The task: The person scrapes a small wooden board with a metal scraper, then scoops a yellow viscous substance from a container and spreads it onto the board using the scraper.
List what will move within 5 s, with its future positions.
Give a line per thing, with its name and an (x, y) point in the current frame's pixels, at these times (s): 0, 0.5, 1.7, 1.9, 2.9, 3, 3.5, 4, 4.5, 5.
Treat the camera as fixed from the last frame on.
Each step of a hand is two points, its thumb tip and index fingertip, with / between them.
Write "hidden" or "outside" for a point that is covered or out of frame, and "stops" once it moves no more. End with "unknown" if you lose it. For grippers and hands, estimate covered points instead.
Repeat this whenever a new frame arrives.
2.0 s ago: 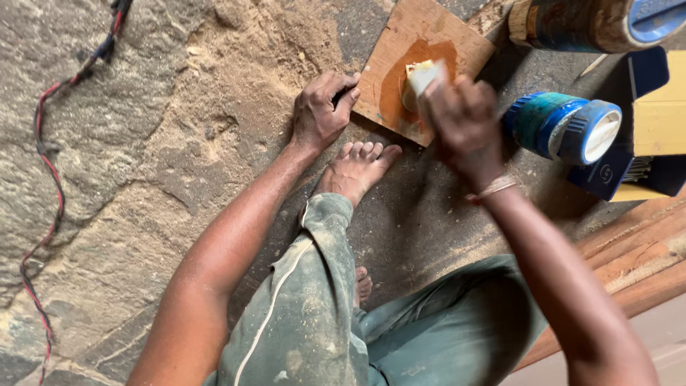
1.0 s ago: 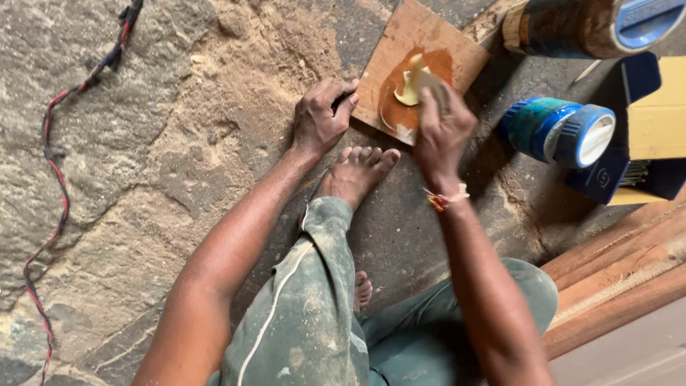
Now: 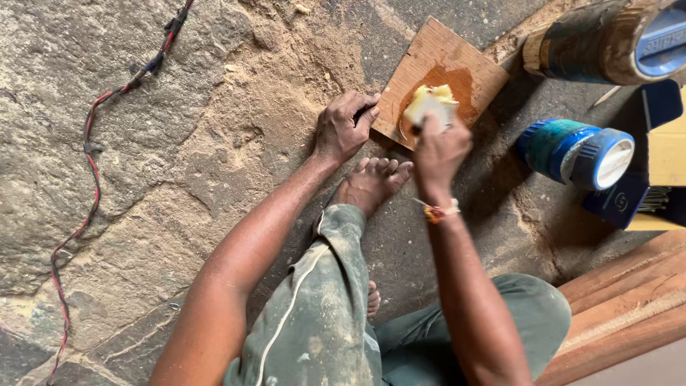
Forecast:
flat metal scraper: (431, 110) (436, 164) (472, 106) (425, 132) (422, 92) (413, 117) (450, 92) (453, 79) (438, 135) (451, 78)
right hand: (434, 117)/(424, 120) (445, 180)/(441, 161) (471, 136)/(467, 111) (429, 138)/(425, 138) (439, 104)/(426, 96) (426, 127)/(414, 122) (463, 131)/(446, 110) (464, 103)/(454, 87) (440, 139)/(436, 135) (462, 96)/(459, 82)

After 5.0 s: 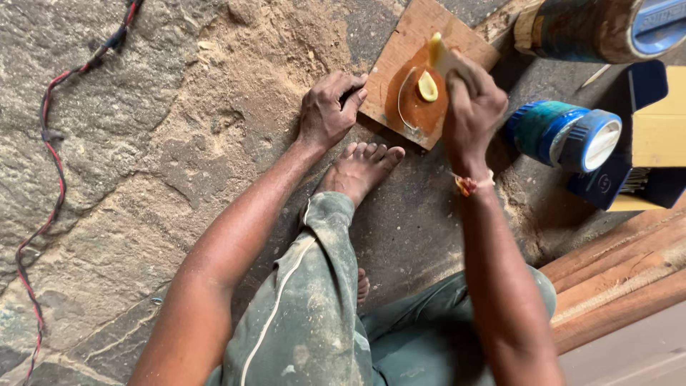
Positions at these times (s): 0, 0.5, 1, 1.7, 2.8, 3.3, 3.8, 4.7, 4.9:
flat metal scraper: (443, 59) (426, 155) (403, 100) (456, 160) outside outside outside (652, 268) (617, 257)
small blue jar with teal label: (554, 134) (554, 134) (554, 134) (554, 134) (554, 134) (554, 134) (554, 134) (505, 130) (443, 110)
blue and white jar lid: (597, 143) (597, 143) (597, 143) (597, 143) (597, 143) (632, 162) outside outside hidden
left hand: (360, 94)/(359, 83) (360, 93)/(360, 82) (357, 92)/(357, 82) (360, 96)/(361, 88) (502, 201)/(528, 182) (641, 203)/outside outside (529, 184)/(610, 125) (473, 174)/(573, 119)
right hand: (454, 78)/(451, 64) (432, 169)/(431, 146) (411, 106)/(403, 111) (456, 186)/(460, 160) outside outside outside (656, 286)/(665, 275) (635, 275)/(628, 261)

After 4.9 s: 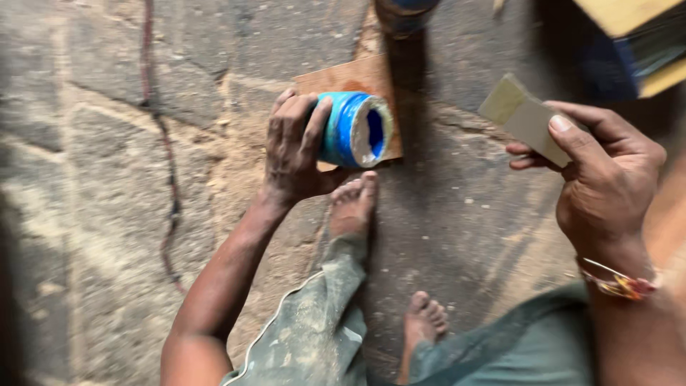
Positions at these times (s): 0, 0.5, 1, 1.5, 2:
flat metal scraper: (527, 121) (461, 148) (418, 162) (413, 165) (412, 169)
small blue jar with teal label: (347, 130) (271, 135) stops
left hand: (359, 161)/(325, 102) (282, 157)/(266, 115) (286, 155)/(268, 112) stops
right hand: (559, 121)/(549, 112) (486, 136)/(463, 136) (451, 169)/(437, 160) (437, 189)/(425, 166) (424, 195)/(418, 170)

